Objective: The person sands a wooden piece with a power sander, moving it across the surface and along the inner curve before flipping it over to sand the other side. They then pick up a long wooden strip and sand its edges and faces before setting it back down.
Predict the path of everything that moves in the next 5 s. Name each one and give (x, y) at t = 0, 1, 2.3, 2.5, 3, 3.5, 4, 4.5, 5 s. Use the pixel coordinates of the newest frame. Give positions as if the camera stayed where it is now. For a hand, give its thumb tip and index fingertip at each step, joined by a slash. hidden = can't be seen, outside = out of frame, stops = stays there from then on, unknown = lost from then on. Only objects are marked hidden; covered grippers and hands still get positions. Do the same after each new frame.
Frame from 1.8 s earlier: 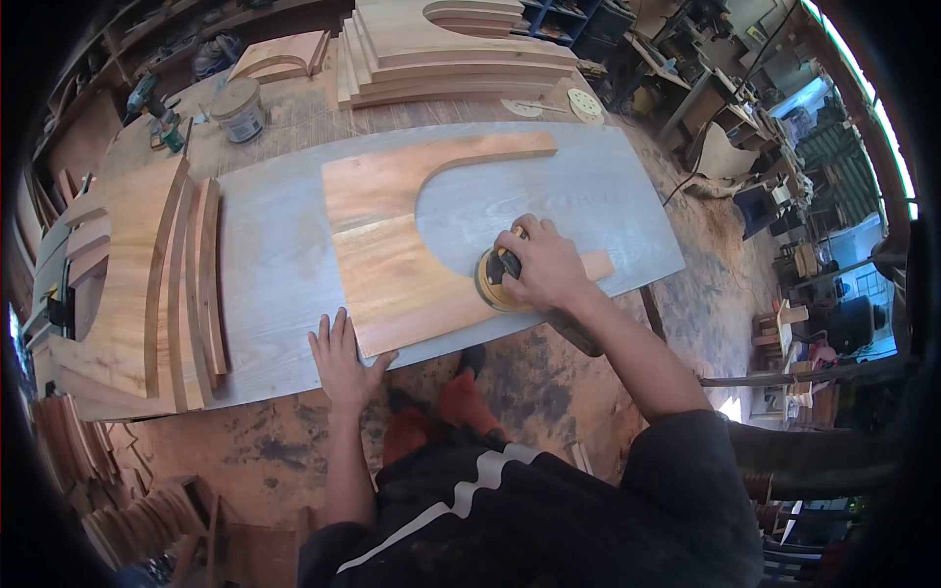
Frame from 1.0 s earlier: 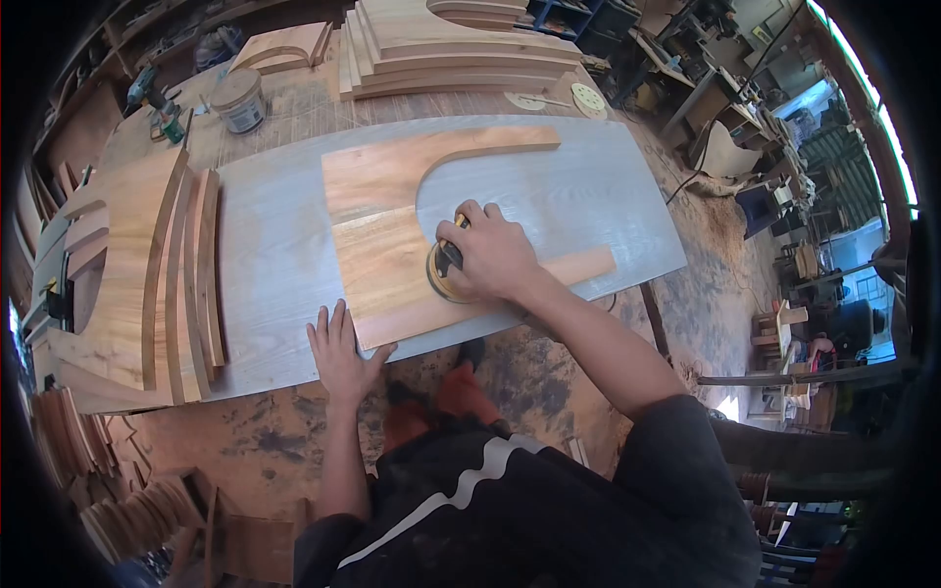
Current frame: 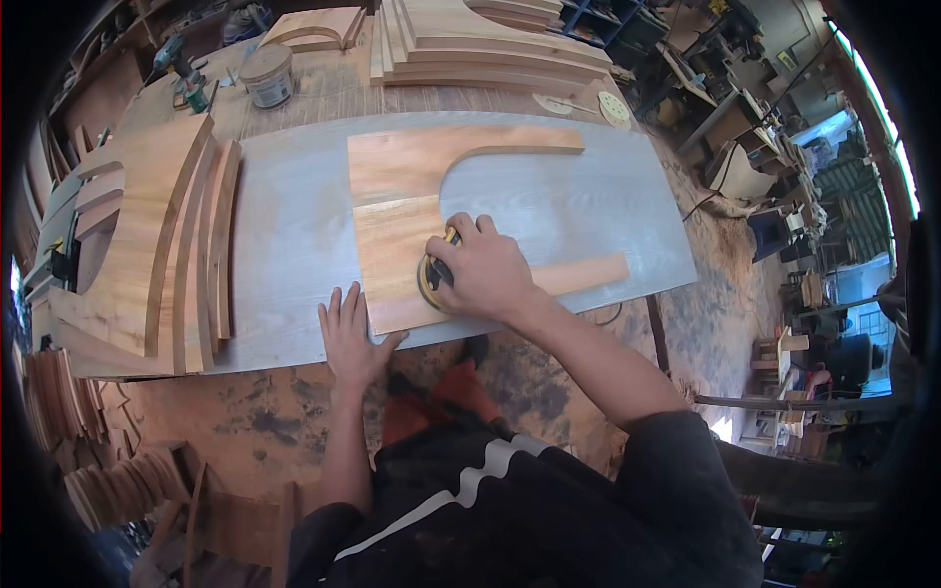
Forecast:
yellow and black corded orbital sander: (447, 273) (510, 274) (447, 292) (476, 279) (593, 258) (630, 256) (517, 267) (405, 292) (393, 241)
left hand: (401, 335)/(364, 289) (399, 335)/(366, 290) (462, 316)/(439, 269) (480, 296)/(462, 267) (596, 275)/(577, 246) (634, 273)/(620, 245) (514, 282)/(496, 265) (416, 303)/(388, 278) (406, 345)/(360, 306)
right hand: (441, 277)/(436, 252) (511, 274)/(506, 245) (439, 296)/(430, 264) (473, 284)/(465, 252) (602, 253)/(597, 228) (635, 251)/(636, 228) (526, 274)/(527, 249) (397, 314)/(386, 282) (386, 240)/(376, 211)

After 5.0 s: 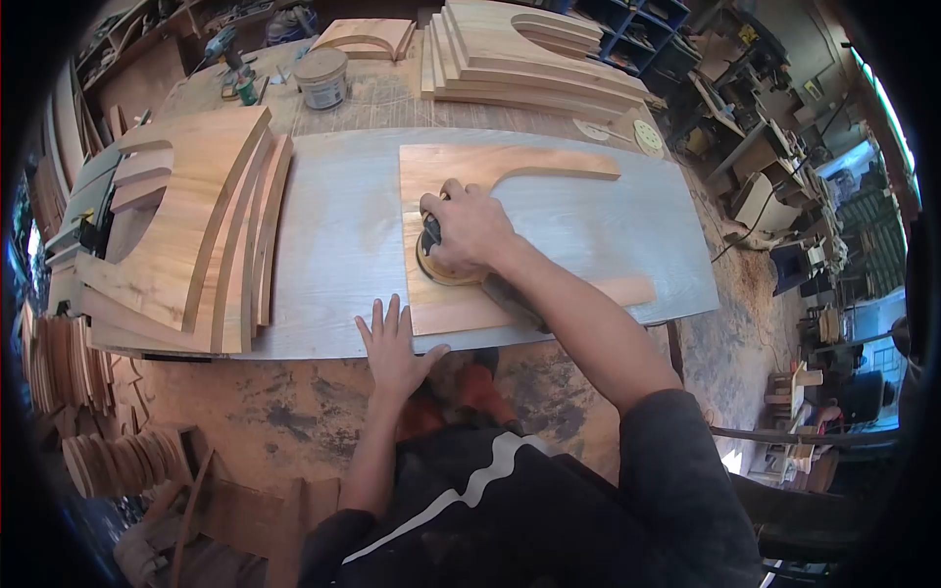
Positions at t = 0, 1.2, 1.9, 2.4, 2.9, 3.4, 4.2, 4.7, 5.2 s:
yellow and black corded orbital sander: (445, 247) (398, 275) (436, 273) (472, 253) (478, 231) (472, 206) (471, 218) (461, 233) (446, 187)
left hand: (444, 348)/(403, 307) (427, 338)/(407, 317) stops
right hand: (439, 245)/(431, 217) (395, 283)/(387, 250) (435, 280)/(429, 245) (476, 257)/(470, 223) (477, 230)/(471, 196) (471, 199)/(463, 169) (471, 219)/(466, 190) (463, 231)/(455, 199) (441, 175)/(437, 145)

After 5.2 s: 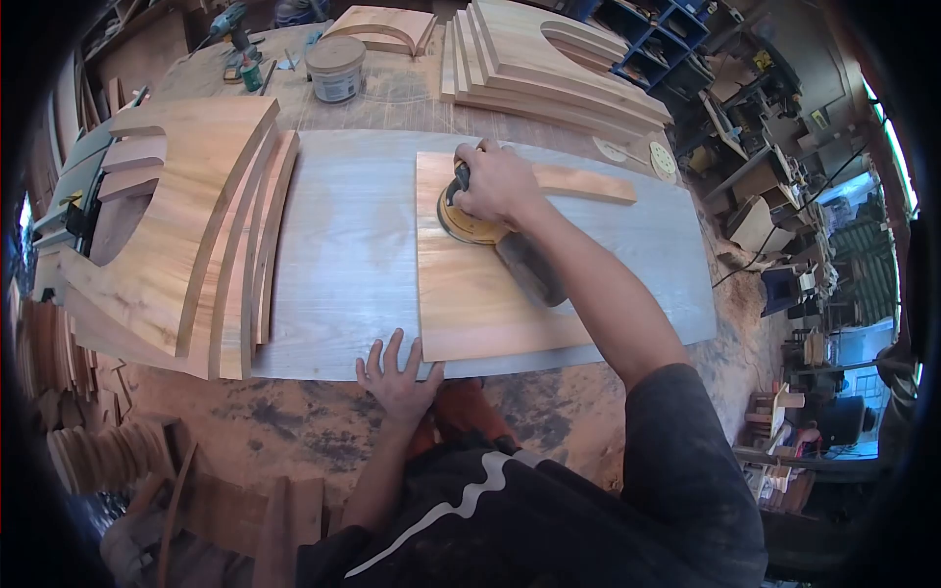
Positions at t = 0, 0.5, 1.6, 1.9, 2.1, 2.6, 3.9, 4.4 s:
yellow and black corded orbital sander: (470, 209) (447, 212) (461, 241) (472, 212) (482, 225) (480, 247) (492, 287) (471, 232)
left hand: (437, 361)/(417, 343) (438, 360)/(416, 342) (441, 188)/(436, 188) (443, 139)/(443, 148) (481, 141)/(471, 148) (489, 182)/(475, 171) (491, 231)/(461, 237) (469, 175)/(444, 184)
right hand: (467, 196)/(463, 161) (442, 202)/(432, 174) (428, 271)/(417, 255) (434, 228)/(420, 199) (454, 227)/(445, 207) (449, 265)/(436, 233) (734, 314)/(738, 309) (620, 233)/(621, 191)

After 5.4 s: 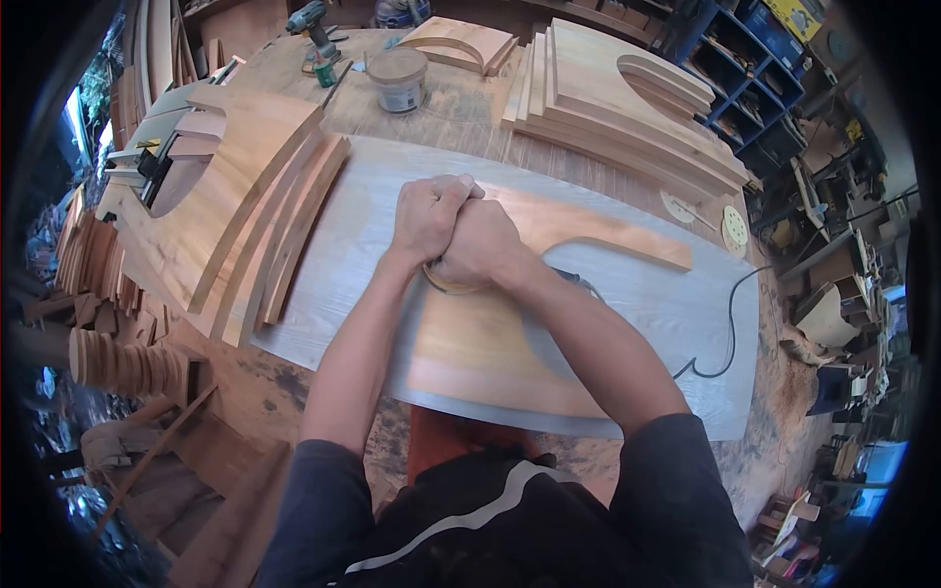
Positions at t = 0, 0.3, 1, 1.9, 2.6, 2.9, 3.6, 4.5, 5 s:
yellow and black corded orbital sander: (459, 265) (455, 269) (467, 255) (493, 271) (481, 258) (493, 280) (487, 247) (486, 170) (529, 189)
left hand: (466, 177)/(474, 192) (463, 189)/(472, 206) (469, 162)/(478, 184) (501, 182)/(506, 202) (478, 163)/(488, 185) (489, 187)/(500, 205) (483, 144)/(492, 166) (498, 79)/(504, 103) (545, 100)/(549, 122)
right hand: (446, 255)/(445, 231) (441, 265)/(444, 244) (456, 249)/(456, 226) (478, 269)/(480, 246) (472, 256)/(471, 235) (483, 275)/(478, 250) (473, 238)/(474, 210) (472, 155)/(476, 141) (517, 169)/(522, 156)

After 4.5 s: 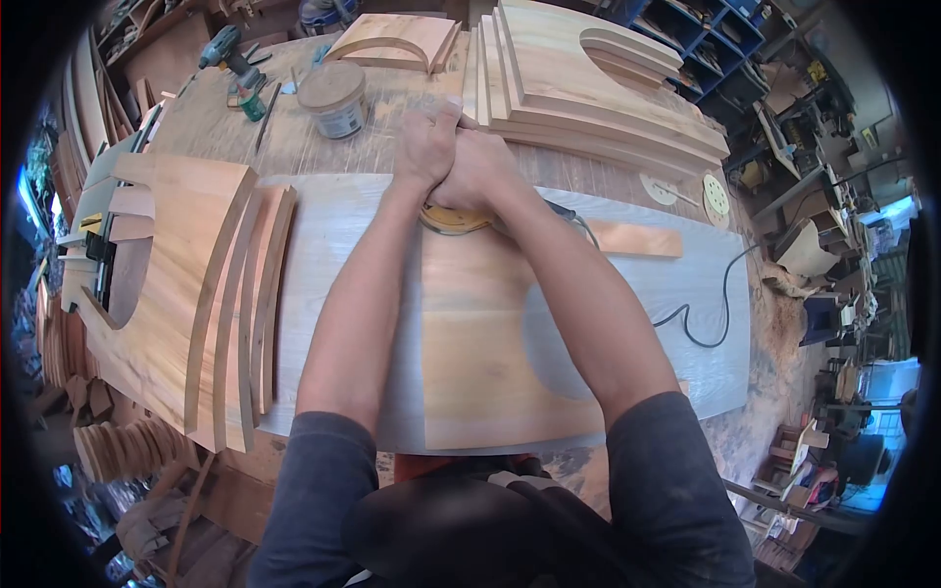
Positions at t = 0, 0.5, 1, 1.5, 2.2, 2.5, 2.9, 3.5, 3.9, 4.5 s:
yellow and black corded orbital sander: (459, 209) (510, 222) (465, 226) (551, 222) (533, 223) (534, 237) (534, 264) (522, 270) (527, 287) (526, 290)
left hand: (458, 97)/(466, 121) (518, 115)/(522, 136) (449, 117)/(460, 136) (562, 119)/(553, 140) (535, 128)/(530, 152) (536, 141)/(531, 163) (527, 169)/(524, 190) (513, 174)/(506, 191) (513, 198)/(507, 210) (509, 202)/(507, 217)
right hand: (439, 193)/(441, 172) (494, 202)/(496, 181) (444, 213)/(442, 188) (536, 206)/(534, 174) (516, 209)/(507, 175) (515, 224)/(505, 190) (512, 254)/(502, 224) (501, 262)/(490, 229) (506, 281)/(496, 252) (507, 283)/(499, 257)

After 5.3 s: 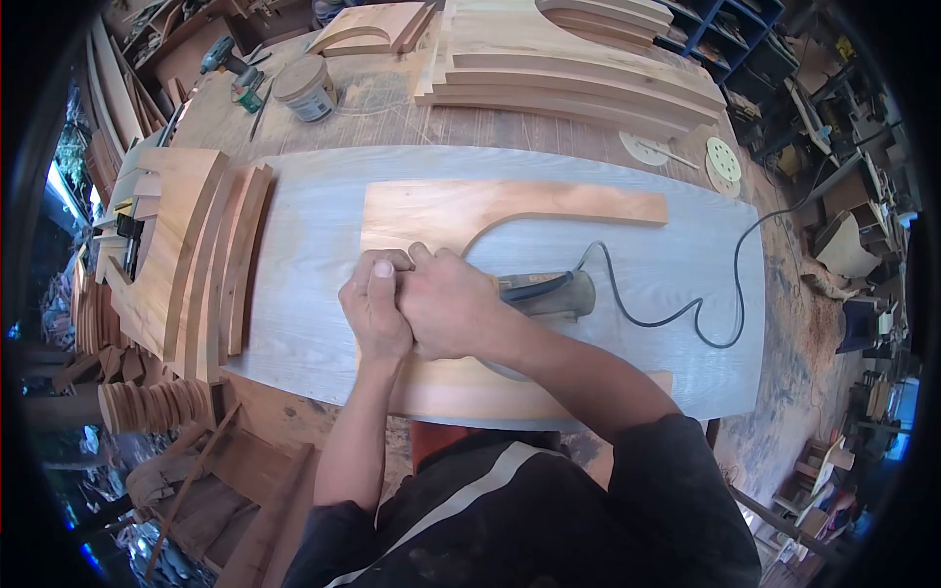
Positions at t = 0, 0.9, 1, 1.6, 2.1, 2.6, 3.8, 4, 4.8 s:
yellow and black corded orbital sander: (438, 319) (422, 258) (426, 235) (440, 171) (508, 169) (582, 182) (676, 209) (671, 207) (529, 197)
left hand: (376, 254)/(404, 265) (362, 169)/(390, 191) (376, 135)/(399, 161) (413, 68)/(427, 96) (493, 61)/(501, 93) (596, 75)/(593, 106) (719, 124)/(705, 149) (716, 123)/(701, 145) (518, 89)/(527, 126)
right hand: (426, 320)/(415, 295) (398, 255)/(392, 232) (405, 224)/(400, 199) (420, 155)/(419, 132) (490, 148)/(488, 124) (567, 157)/(570, 130) (663, 179)/(676, 161) (659, 177)/(672, 159) (508, 179)/(505, 152)

